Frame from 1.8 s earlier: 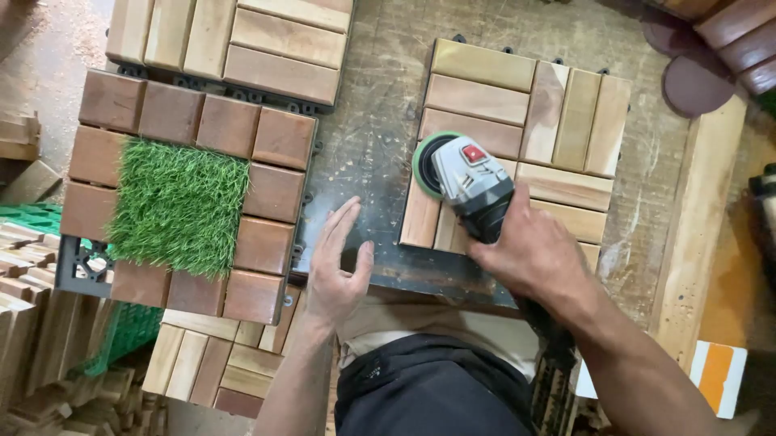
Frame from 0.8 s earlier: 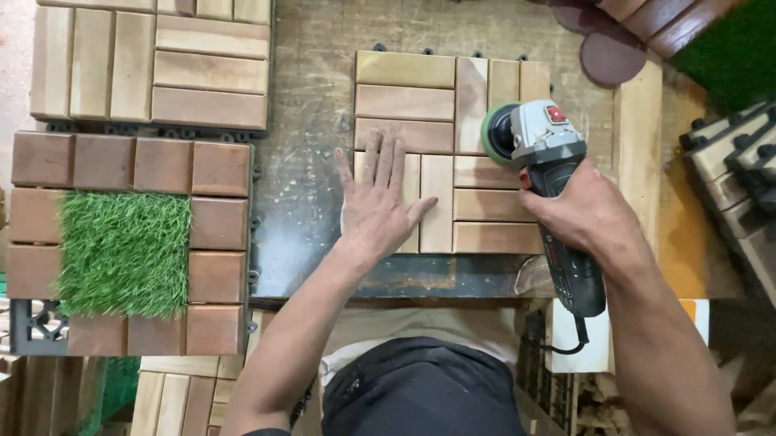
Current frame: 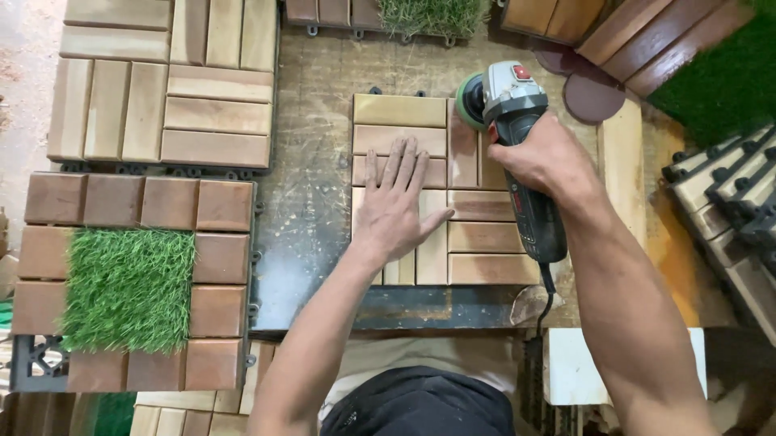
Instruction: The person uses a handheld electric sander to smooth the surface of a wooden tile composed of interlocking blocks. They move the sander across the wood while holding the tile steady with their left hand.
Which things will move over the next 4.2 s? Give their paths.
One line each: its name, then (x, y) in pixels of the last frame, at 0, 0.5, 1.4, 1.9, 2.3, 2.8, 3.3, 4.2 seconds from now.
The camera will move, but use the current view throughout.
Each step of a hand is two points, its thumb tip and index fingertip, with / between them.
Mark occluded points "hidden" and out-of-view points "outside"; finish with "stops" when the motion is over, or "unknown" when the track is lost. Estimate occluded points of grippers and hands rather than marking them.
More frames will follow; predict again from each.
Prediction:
grey and black electric sander with green pad: (519, 139) (504, 128) (566, 183) (580, 242) (581, 292) (563, 323) (500, 317) (455, 308)
left hand: (458, 213)/(426, 155) (455, 210)/(426, 155) (461, 183)/(443, 132) (461, 183)/(442, 133) (460, 184)/(442, 135) (460, 187)/(445, 138) (397, 216)/(393, 175) (349, 195)/(365, 173)
right hand: (494, 160)/(520, 147) (477, 146)/(503, 137) (536, 199)/(570, 182) (555, 258)/(591, 240) (560, 301)/(592, 283) (540, 343)/(569, 331) (476, 331)/(522, 292) (435, 330)/(472, 284)

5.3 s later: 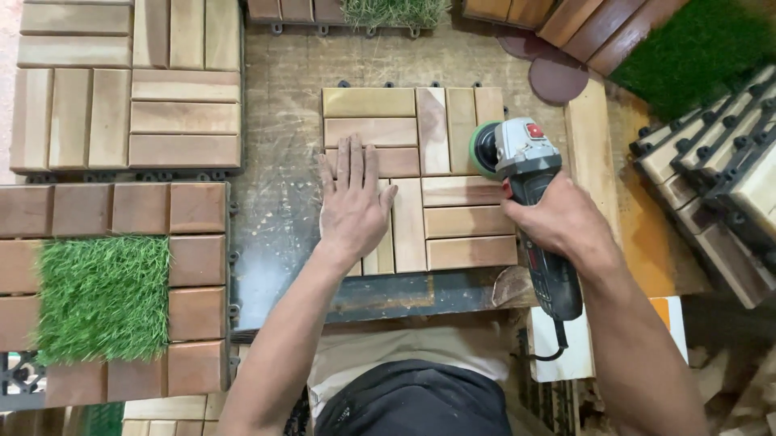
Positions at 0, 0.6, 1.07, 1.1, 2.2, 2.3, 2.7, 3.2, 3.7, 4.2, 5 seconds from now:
grey and black electric sander with green pad: (536, 194) (521, 139) (472, 123) (467, 120) (390, 153) (385, 150) (391, 131) (443, 130) (488, 121) (535, 130) (545, 217)
left hand: (398, 189)/(372, 150) (398, 186)/(376, 148) (399, 185)/(377, 147) (399, 185)/(377, 147) (359, 167)/(311, 135) (355, 167)/(309, 135) (353, 172)/(313, 135) (391, 177)/(354, 139) (415, 152)/(367, 109) (408, 110)/(350, 81) (405, 112)/(350, 82)
right hand: (507, 207)/(537, 195) (498, 154)/(526, 138) (444, 141)/(476, 129) (439, 142)/(470, 132) (358, 174)/(411, 127) (363, 172)/(404, 135) (359, 152)/(412, 115) (414, 150)/(456, 124) (460, 141)/(494, 130) (505, 146)/(541, 133) (516, 220)/(553, 217)

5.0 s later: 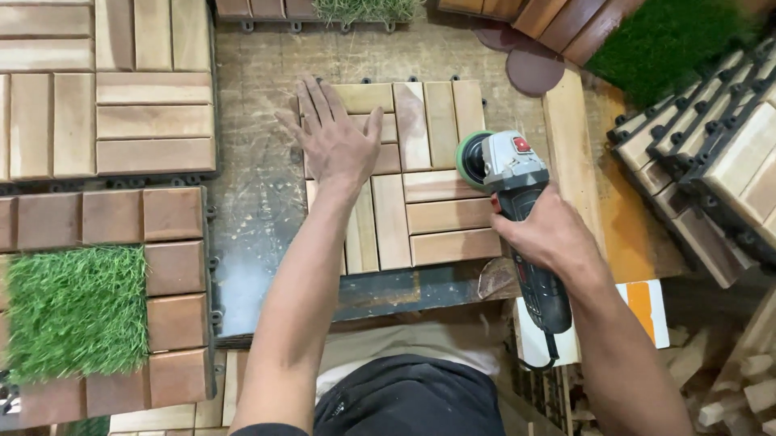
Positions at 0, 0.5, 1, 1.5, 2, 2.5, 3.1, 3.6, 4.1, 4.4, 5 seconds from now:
grey and black electric sander with green pad: (523, 210) (488, 220) (463, 210) (449, 135) (442, 103) (453, 171) (501, 183) (488, 114) (476, 132) (497, 172) (493, 161)
left hand: (380, 108)/(323, 79) (378, 108)/(323, 79) (360, 108)/(329, 81) stops
right hand: (493, 214)/(531, 208) (461, 226)/(504, 201) (439, 221)/(478, 194) (433, 154)/(432, 146) (421, 122)/(437, 122) (429, 181)/(467, 160) (477, 194)/(515, 176) (473, 136)/(484, 129) (457, 151)/(473, 136) (473, 181)/(499, 178) (476, 179)/(485, 171)

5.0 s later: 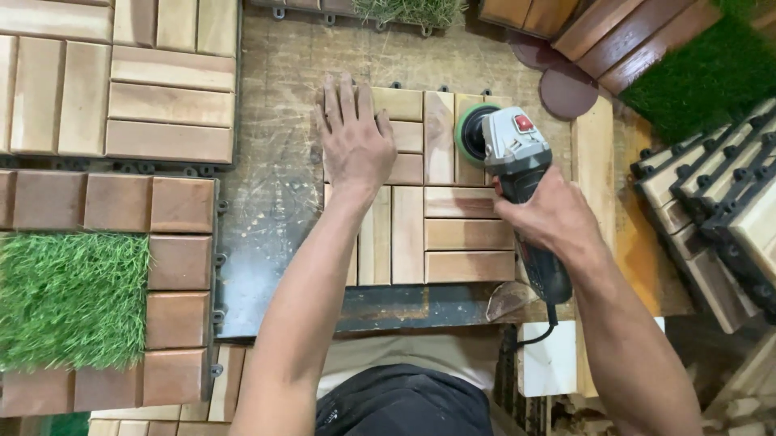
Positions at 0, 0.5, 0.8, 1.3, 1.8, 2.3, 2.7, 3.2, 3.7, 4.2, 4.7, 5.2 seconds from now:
grey and black electric sander with green pad: (524, 189) (517, 124) (514, 159) (532, 224) (573, 217) (548, 172) (562, 130) (545, 201) (541, 257) (487, 246) (505, 245) (540, 246)
right hand: (504, 205)/(513, 197) (497, 142)/(516, 129) (494, 174)/(520, 152) (505, 227)/(543, 207) (552, 228)/(571, 230) (524, 186)/(554, 164) (537, 145)/(544, 137) (519, 213)/(555, 192) (509, 250)/(563, 240) (456, 248)/(508, 232) (477, 246)/(528, 231) (512, 243)/(565, 232)

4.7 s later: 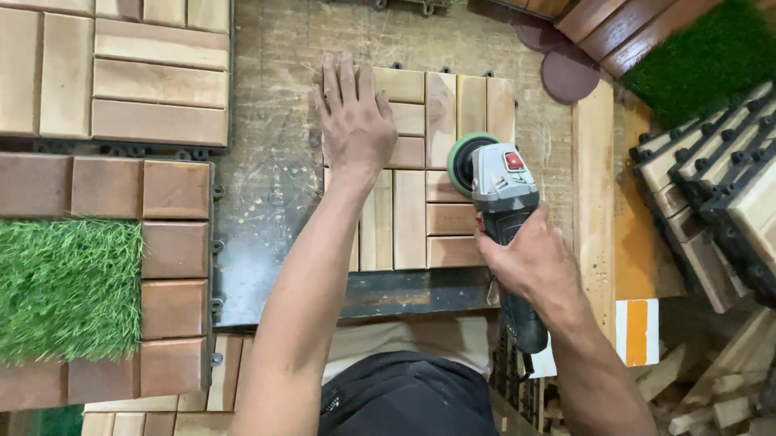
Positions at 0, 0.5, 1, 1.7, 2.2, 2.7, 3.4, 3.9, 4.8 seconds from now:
grey and black electric sander with green pad: (508, 230) (543, 230) (542, 273) (490, 278) (542, 274) (549, 299) (510, 271) (565, 286) (499, 260)
right hand: (481, 231)/(531, 216) (516, 227)/(567, 217) (513, 270)/(564, 261) (460, 284)/(515, 253) (514, 277)/(572, 258) (517, 295)/(562, 291) (481, 279)/(527, 248) (528, 280)/(574, 268) (472, 274)/(513, 238)

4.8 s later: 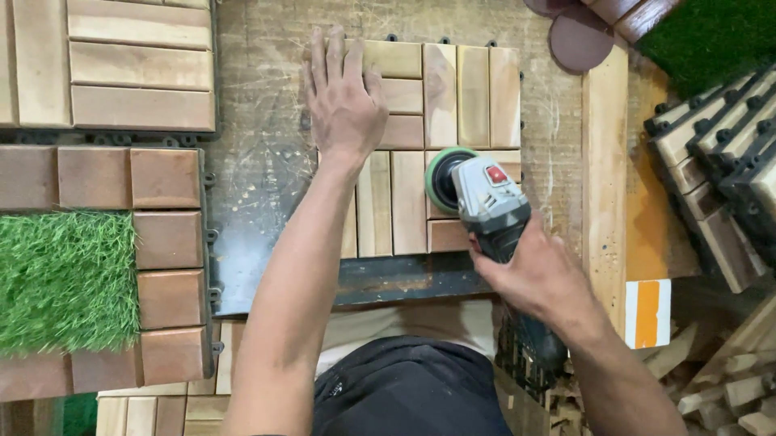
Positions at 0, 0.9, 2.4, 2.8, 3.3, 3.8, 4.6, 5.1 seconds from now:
grey and black electric sander with green pad: (502, 242) (483, 263) (439, 254) (452, 276) (432, 182) (437, 251) (410, 215) (407, 234)
left hand: (371, 68)/(360, 42) (381, 73)/(374, 53) (340, 50)/(354, 32) (347, 64)/(350, 39) (239, 44)/(315, 34) (255, 84)/(297, 73) (178, 106)/(229, 81) (203, 107)/(236, 91)
right hand: (474, 258)/(516, 219) (454, 276)/(501, 235) (403, 266)/(453, 222) (426, 298)/(469, 251) (400, 202)/(438, 149) (412, 272)/(448, 223) (390, 242)/(417, 180) (383, 266)/(417, 221)

